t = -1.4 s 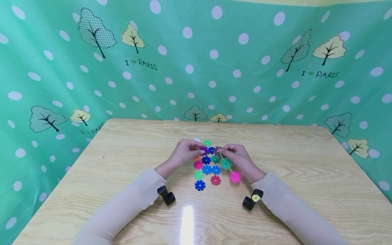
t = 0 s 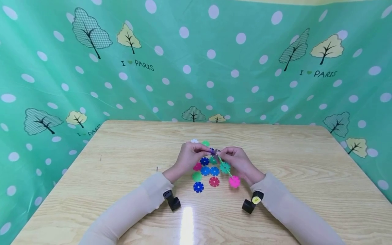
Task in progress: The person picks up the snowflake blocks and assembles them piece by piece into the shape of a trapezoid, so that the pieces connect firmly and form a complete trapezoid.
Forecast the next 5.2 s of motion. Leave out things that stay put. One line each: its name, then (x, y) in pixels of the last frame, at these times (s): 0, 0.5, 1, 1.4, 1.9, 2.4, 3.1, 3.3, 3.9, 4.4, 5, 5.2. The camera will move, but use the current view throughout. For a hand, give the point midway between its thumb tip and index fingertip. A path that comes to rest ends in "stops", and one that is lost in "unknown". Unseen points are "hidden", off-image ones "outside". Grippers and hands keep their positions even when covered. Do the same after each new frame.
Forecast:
white snowflake block: (195, 141) (195, 141) (195, 141) (194, 143) (194, 143) (188, 144) (192, 148) (196, 149) (203, 149) (204, 150) stops
left hand: (209, 153) (209, 154) (194, 147) (190, 143) (191, 142) (189, 146) (191, 149) (196, 149) (203, 150) (204, 151) stops

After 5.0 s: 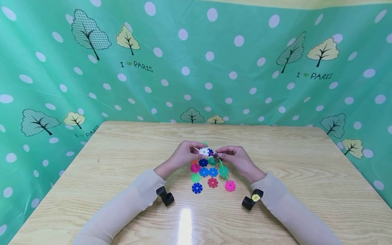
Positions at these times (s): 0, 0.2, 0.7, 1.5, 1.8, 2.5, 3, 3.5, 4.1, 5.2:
left hand: (203, 153) (204, 153) (205, 152) (206, 150) (207, 152) (194, 145) (189, 150) (192, 153) (188, 154) (194, 151)

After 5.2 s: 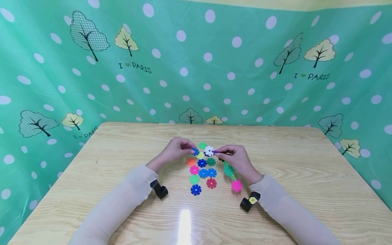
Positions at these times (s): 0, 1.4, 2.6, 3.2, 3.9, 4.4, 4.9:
chain of joined snowflake blocks: (229, 170) (229, 170) (231, 169) (231, 169) (228, 171) (223, 178) (224, 184)
purple snowflake block: (215, 152) (215, 152) (217, 152) (217, 152) (216, 152) (215, 158) (219, 165)
white snowflake block: (209, 151) (208, 151) (211, 151) (211, 151) (209, 150) (209, 154) (213, 159)
light blue snowflake block: (195, 152) (202, 147) (205, 146) (205, 147) (204, 146) (203, 148) (209, 153)
left hand: (193, 152) (198, 149) (203, 149) (203, 149) (202, 148) (201, 150) (207, 154)

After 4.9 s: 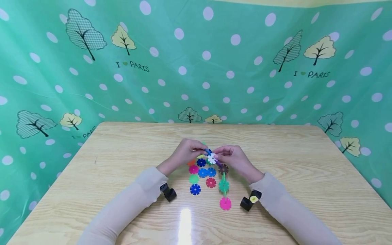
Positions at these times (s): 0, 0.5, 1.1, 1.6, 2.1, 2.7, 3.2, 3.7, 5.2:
chain of joined snowflake blocks: (224, 184) (227, 187) (230, 188) (230, 190) (229, 186) stops
light blue snowflake block: (208, 152) (212, 154) (214, 157) (213, 158) stops
orange snowflake block: (192, 163) (192, 163) (192, 163) (192, 163) (192, 163) (192, 163) (191, 162) (186, 158) (203, 151)
left hand: (206, 153) (210, 156) (211, 158) (211, 158) (209, 156) (195, 155) (189, 162) (186, 162) (204, 149)

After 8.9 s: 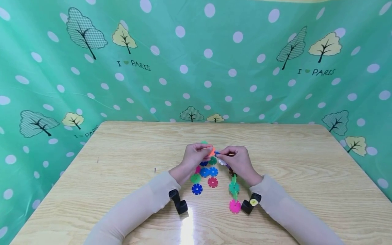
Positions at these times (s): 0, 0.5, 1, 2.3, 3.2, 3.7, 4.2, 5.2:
chain of joined snowflake blocks: (234, 188) (234, 188) (234, 189) (230, 188) (234, 193) (234, 194) (224, 194) (204, 199)
purple snowflake block: hidden hidden hidden (228, 166) (232, 178) (231, 180) (225, 180) (212, 189)
white snowflake block: (222, 162) (222, 162) (222, 162) (223, 161) (227, 170) (227, 171) (223, 173) (214, 181)
light blue snowflake block: (217, 153) (217, 153) (218, 153) (218, 154) (224, 163) (223, 165) (221, 164) (217, 173)
orange snowflake block: (211, 152) (211, 152) (211, 153) (212, 149) (218, 157) (218, 159) (217, 158) (218, 165)
left hand: (210, 148) (210, 148) (210, 149) (208, 148) (197, 160) (193, 170) (193, 171) (200, 170)
right hand: (216, 156) (216, 156) (215, 156) (218, 153) (217, 155) (217, 156) (216, 156) (218, 164)

